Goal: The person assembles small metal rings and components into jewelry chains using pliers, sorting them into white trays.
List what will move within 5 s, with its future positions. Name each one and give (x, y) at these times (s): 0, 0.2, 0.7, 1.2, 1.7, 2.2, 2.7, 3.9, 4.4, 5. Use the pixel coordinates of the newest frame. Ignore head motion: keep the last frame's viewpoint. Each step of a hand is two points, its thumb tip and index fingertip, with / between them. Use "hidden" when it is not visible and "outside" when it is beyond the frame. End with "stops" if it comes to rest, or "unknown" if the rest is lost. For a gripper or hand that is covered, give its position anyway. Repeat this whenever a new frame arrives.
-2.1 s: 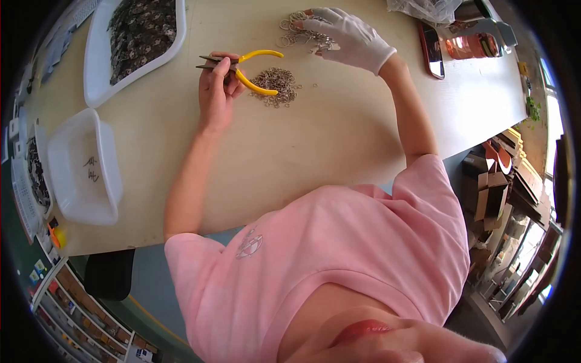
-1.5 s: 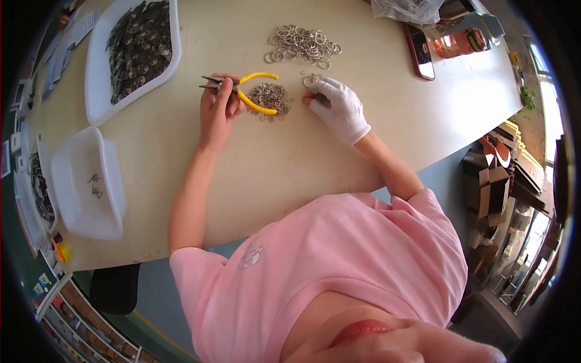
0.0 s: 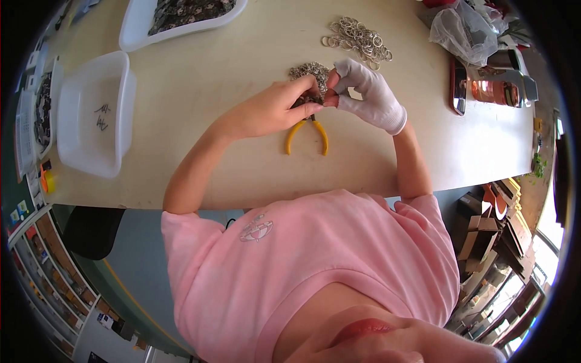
yellow-handled pliers: (309, 125) (309, 125) (309, 125) (309, 125) (309, 125) (309, 125) (309, 120) (380, 84) (336, 80) (332, 88)
dark metal charm: (310, 98) (311, 97) (285, 69) (292, 73) (298, 71) (293, 68) (271, 54) hidden hidden hidden
silver key ring with chain: hidden hidden hidden (333, 37) (329, 45) (332, 49) (299, 54) hidden hidden hidden
left hand: (318, 108)/(314, 102) (324, 107)/(316, 99) (305, 69)/(298, 66) (307, 68)/(307, 63) (310, 70)/(309, 64) (307, 66)/(306, 58) (287, 53)/(292, 40) (294, 65)/(296, 53) (298, 70)/(297, 58) (292, 72)/(291, 62)
right hand: (332, 99)/(331, 82) (331, 99)/(330, 82) (345, 56)/(345, 45) (339, 42)/(335, 40) (347, 41)/(332, 44) (350, 46)/(335, 45) (295, 142)/(324, 104) (375, 108)/(340, 81) (339, 87)/(338, 61) (334, 95)/(335, 74)

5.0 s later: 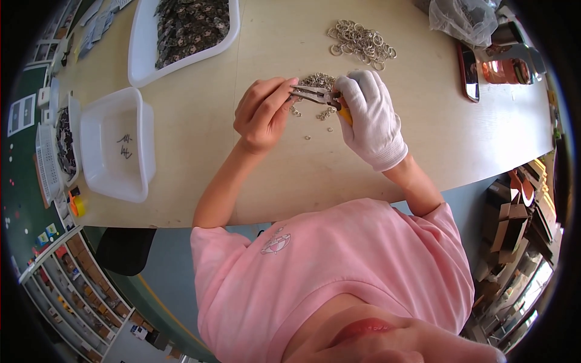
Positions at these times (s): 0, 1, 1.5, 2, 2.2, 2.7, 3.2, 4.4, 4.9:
yellow-handled pliers: (334, 101) (378, 63) (459, 53) (454, 48) outside outside (379, 74) (336, 98) (355, 74)
white tray with black writing: (119, 145) (97, 165) outside outside stops
left hand: (294, 89)/(290, 81) (130, 162)/(123, 163) outside outside outside (307, 60)/(307, 49) (257, 74)/(254, 67) (207, 8)/outside (248, 20)/(257, 15)
right hand: (340, 105)/(336, 85) (376, 69)/(380, 58) (445, 54)/(452, 54) (445, 46)/(451, 50) outside outside (371, 75)/(374, 66) (341, 101)/(336, 91) (342, 84)/(337, 82)

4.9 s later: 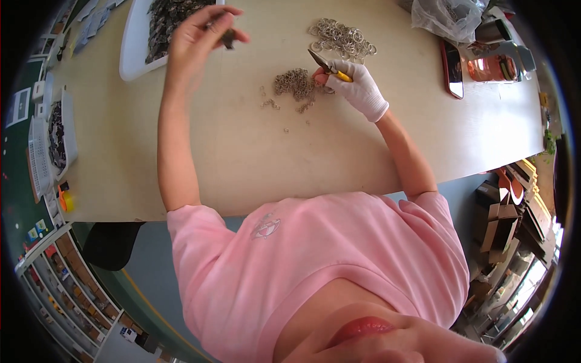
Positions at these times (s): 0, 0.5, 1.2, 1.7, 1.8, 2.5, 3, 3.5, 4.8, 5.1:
yellow-handled pliers: (331, 70) (336, 70) (327, 100) (324, 107) (322, 109) (316, 104) (319, 75) (325, 82) (315, 81) (316, 81)
dark metal charm: (228, 38) (274, 76) (271, 77) (263, 74) (259, 73) (253, 72) (267, 75) (278, 84) (296, 93) (296, 95)
left hand: (225, 20)/(235, 15) (283, 79)/(282, 77) (279, 81)/(280, 78) (273, 78)/(276, 74) (270, 74)/(273, 72) (267, 74)/(266, 71) (281, 79)/(281, 77) (293, 90)/(297, 87) (309, 97)/(310, 95) (309, 98)/(311, 95)
right hand: (319, 80)/(314, 79) (324, 81)/(323, 73) (335, 101)/(333, 90) (326, 111)/(324, 96) (326, 115)/(322, 100) (322, 111)/(319, 95) (317, 86)/(325, 88) (320, 91)/(328, 98) (311, 91)/(308, 88) (310, 92)/(308, 89)

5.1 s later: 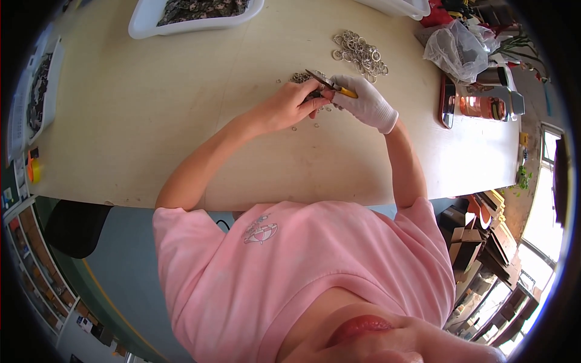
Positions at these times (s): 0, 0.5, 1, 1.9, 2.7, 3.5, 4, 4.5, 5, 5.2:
yellow-handled pliers: (334, 86) (333, 90) (351, 74) (361, 56) (362, 61) (340, 90) (340, 99) (343, 112) (343, 103) (385, 38)
dark metal charm: (314, 94) (315, 97) hidden hidden hidden hidden hidden hidden (304, 86) (357, 26)
silver key ring with chain: hidden hidden hidden (341, 63) (343, 68) hidden hidden hidden hidden (362, 28)
left hand: (327, 101)/(326, 98) (324, 105)/(322, 100) (317, 90)/(319, 81) (320, 87)/(321, 78) (321, 85)/(321, 76) (307, 77)/(313, 65) (308, 85)/(315, 73) (313, 93)/(320, 81) (316, 93)/(326, 71) (291, 48)/(299, 26)
right hand: (327, 95)/(323, 92) (326, 98)/(325, 99) (341, 74)/(348, 69) (355, 64)/(342, 57) (356, 67)/(342, 60) (331, 98)/(344, 81) (332, 109)/(344, 91) (336, 118)/(346, 99) (341, 105)/(350, 93) (379, 39)/(387, 36)

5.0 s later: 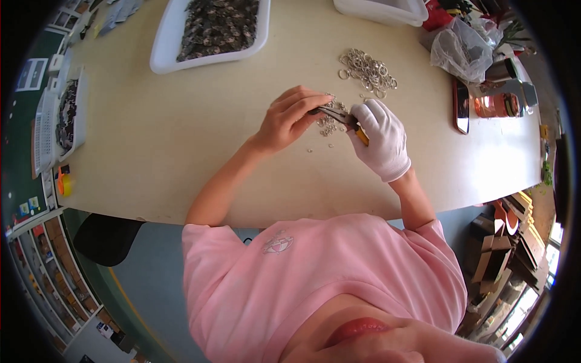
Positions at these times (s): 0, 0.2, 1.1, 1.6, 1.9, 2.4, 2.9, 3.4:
yellow-handled pliers: (352, 123) (385, 54) (345, 128) (365, 107) (380, 61) (378, 72) (387, 22) outside
white tray with black writing: (381, 6) (381, 6) (381, 6) (381, 6) (381, 6) (381, 6) (381, 6) outside
dark metal charm: (314, 111) (358, 46) hidden hidden hidden hidden hidden hidden
dark metal charm: hidden hidden hidden (225, 1) (328, 53) (343, 86) (331, 68) (321, 67)
left hand: (326, 115)/(332, 95) (299, 76)/(303, 55) (245, 30)/(237, 27) (239, 0)/(235, 3) (329, 54)/(329, 52) (355, 95)/(346, 89) (339, 73)/(334, 69) (342, 70)/(340, 70)
right hand: (350, 124)/(357, 113) (380, 56)/(387, 51) (347, 132)/(349, 121) (356, 113)/(356, 109) (358, 74)/(353, 59) (363, 87)/(352, 66) (380, 28)/(383, 13) (393, 1)/outside

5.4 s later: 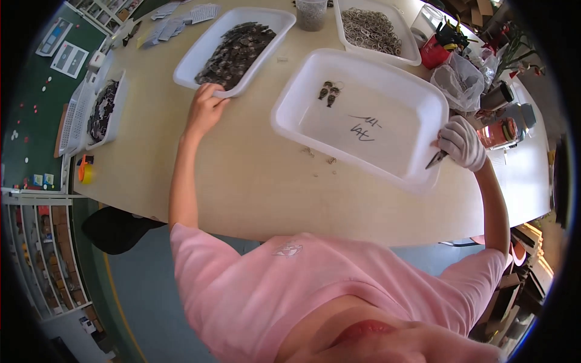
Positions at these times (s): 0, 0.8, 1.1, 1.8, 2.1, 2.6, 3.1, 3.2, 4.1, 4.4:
yellow-handled pliers: (441, 154) (342, 68) (339, 64) (384, 150) (365, 141) (372, 138) (373, 132) (374, 133) stops
white tray with black writing: (361, 118) (288, 89) (282, 82) (281, 92) stops
white tray of dark metal charms: (235, 53) (192, 57) (188, 55) (198, 73) stops
left hand: (227, 102)/(223, 99) (195, 96)/(191, 92) (200, 91)/(196, 87) (319, 133)/(319, 131) (342, 150)/(340, 146) (343, 152)/(345, 145) (344, 152)/(343, 147) (345, 152)/(344, 147) (342, 148)/(343, 141) (345, 153)/(346, 147)
right hand: (440, 146)/(442, 141) (347, 68)/(346, 63) (349, 63)/(346, 55) (384, 154)/(385, 141) (363, 146)/(365, 135) (362, 142)/(361, 136) (369, 135)/(359, 135) (370, 135)/(360, 135) (367, 146)/(363, 148) (370, 141)/(365, 143)

